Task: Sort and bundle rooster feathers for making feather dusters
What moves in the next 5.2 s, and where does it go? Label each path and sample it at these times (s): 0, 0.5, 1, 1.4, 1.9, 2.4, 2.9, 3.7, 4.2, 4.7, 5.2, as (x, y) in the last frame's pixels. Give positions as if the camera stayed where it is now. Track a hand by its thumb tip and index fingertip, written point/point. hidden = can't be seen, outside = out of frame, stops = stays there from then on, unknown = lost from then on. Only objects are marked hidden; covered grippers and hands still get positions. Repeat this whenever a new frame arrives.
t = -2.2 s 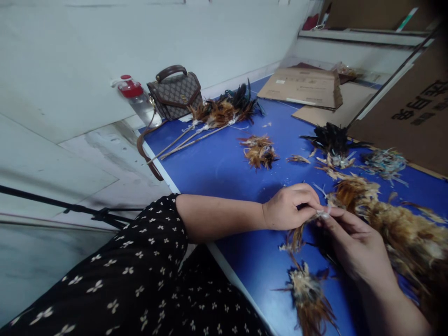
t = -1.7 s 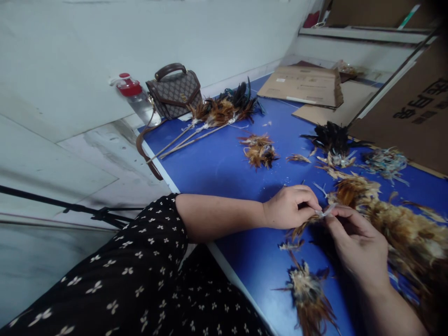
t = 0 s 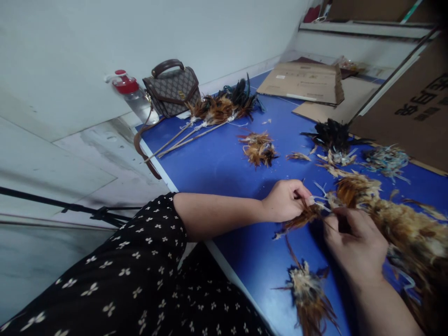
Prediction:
small tied brown feather bundle: (302, 217) (310, 217) (301, 220) (295, 216) (291, 222) (290, 227) (292, 227) (300, 234) (309, 234) (303, 223) (303, 231)
white binding string: (321, 204) (320, 233) (320, 215) (319, 214) (321, 213) (316, 212) (318, 216) hidden hidden hidden hidden
left hand: (328, 209)/(306, 201) (333, 211)/(309, 202) (335, 206)/(309, 197) (332, 202)/(305, 194) (331, 222)/(309, 204) (309, 222)/(312, 219) (322, 232)/(310, 216) (310, 223)/(309, 218) (316, 215)/(310, 215) (321, 206)/(315, 210) (318, 215)/(321, 219)
right hand: (333, 215)/(330, 212) (323, 212)/(320, 215) (325, 221)/(327, 228) (326, 224)/(328, 235) (323, 219)/(319, 220) (315, 219)/(316, 216) (323, 217)/(321, 214) (321, 216)/(317, 208) (319, 210)/(321, 209) (325, 206)/(325, 203) (327, 218)/(324, 218)

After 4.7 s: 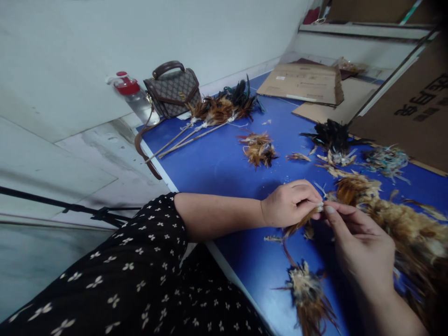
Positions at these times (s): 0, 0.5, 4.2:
small tied brown feather bundle: (302, 223) (302, 231) (300, 176)
left hand: (321, 206)/(315, 209) (317, 215)/(321, 219) (327, 180)/(309, 184)
right hand: (324, 205)/(325, 203) (326, 218)/(323, 217) (333, 245)/(292, 252)

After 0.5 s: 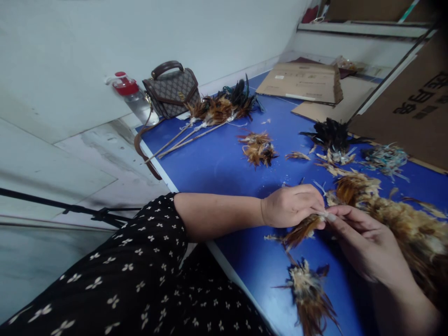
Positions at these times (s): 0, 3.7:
small tied brown feather bundle: (302, 230) (300, 175)
left hand: (317, 213)/(321, 217) (326, 179)/(309, 183)
right hand: (326, 216)/(323, 216) (333, 243)/(292, 250)

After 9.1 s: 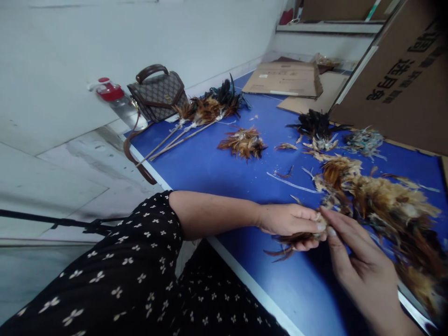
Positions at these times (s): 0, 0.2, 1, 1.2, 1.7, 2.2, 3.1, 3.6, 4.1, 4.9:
bunch of brown and cream feathers: (302, 238) (301, 239) (297, 197) (293, 184) (311, 223) (306, 228) hidden hidden hidden (272, 149)
small pale feather scrap: (270, 206) (270, 206) (270, 206) (270, 206) (270, 206) (270, 206) (270, 206) (295, 167) (304, 167) hidden
left hand: (338, 234)/(319, 238) (337, 234)/(319, 240) (309, 180)/(309, 187) (306, 174)/(303, 181) (322, 228)/(309, 230) (329, 223)/(318, 233) unknown
right hand: (326, 234)/(321, 213) (327, 235)/(317, 215) (319, 237)/(315, 231) (300, 245)/(297, 245) (323, 233)/(321, 236) (329, 232)/(326, 217) (277, 215)/(275, 210) (298, 168)/(302, 176) (302, 169)/(301, 177) (314, 170)/(314, 173)

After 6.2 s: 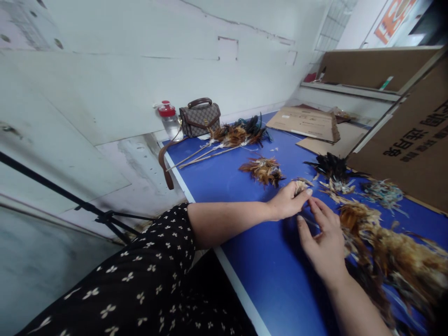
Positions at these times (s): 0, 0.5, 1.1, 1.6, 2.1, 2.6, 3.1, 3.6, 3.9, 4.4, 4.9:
bunch of brown and cream feathers: (300, 189) (295, 189) (292, 193) (310, 202) (315, 230) (318, 222) (316, 220) stops
small tan feather: (319, 251) (319, 251) (319, 251) (317, 244) (327, 233) hidden hidden hidden hidden hidden hidden
left hand: (320, 193)/(307, 195) (304, 181)/(302, 191) (303, 182)/(299, 191) (321, 198)/(315, 206) (336, 220)/(324, 226) (344, 221)/(321, 225) (344, 216)/(325, 224) (342, 217)/(319, 221) (340, 223)/(323, 225) (329, 215)/(321, 222) (328, 214)/(321, 224)
right hand: (299, 217)/(305, 198) (324, 214)/(320, 204) (325, 259)/(335, 259) (320, 261)/(326, 262) (327, 233)/(330, 237) (335, 224)/(332, 224) (327, 227)/(326, 219) (324, 225)/(323, 224) (323, 224)/(327, 222) (331, 218)/(330, 213) (334, 216)/(334, 220)

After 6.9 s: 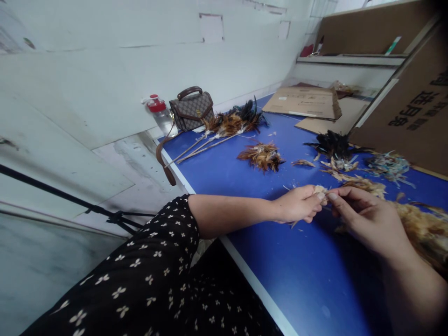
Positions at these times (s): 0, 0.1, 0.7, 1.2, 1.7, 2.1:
bunch of brown and cream feathers: (317, 198) (317, 198) (316, 192) (319, 196) (323, 196) (326, 197)
right hand: (323, 199)/(328, 198) (323, 198)/(329, 198) (332, 201)/(339, 201) (324, 202)/(328, 201) (329, 189)/(332, 190) (308, 163)/(317, 165)

